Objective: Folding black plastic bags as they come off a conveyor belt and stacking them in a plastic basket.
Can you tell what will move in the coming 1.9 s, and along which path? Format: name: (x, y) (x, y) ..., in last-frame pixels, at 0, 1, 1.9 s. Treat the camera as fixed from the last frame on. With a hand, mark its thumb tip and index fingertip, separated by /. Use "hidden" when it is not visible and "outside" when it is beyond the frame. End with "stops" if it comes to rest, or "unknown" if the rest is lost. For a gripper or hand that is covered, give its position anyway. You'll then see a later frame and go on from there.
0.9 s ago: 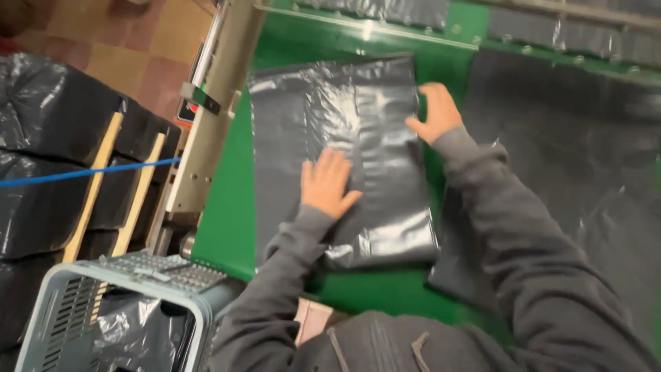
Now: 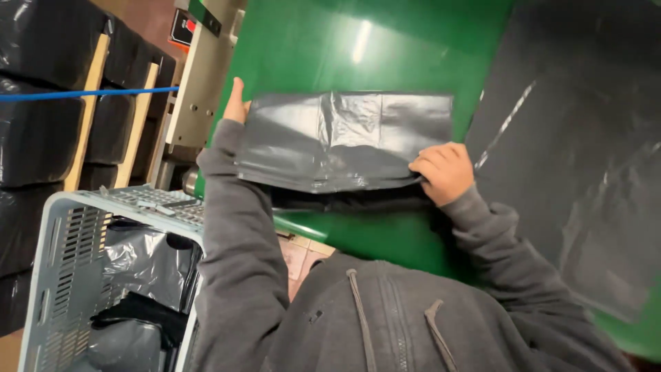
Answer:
black plastic bag: (346, 145) (368, 175) (349, 196)
black plastic bag: (578, 145) (578, 145) (561, 193)
left hand: (251, 88)/(250, 75) (305, 126)/(322, 165) (455, 213)/(430, 199)
right hand: (420, 169)/(413, 163) (387, 209)/(385, 206) (588, 280)/(602, 281)

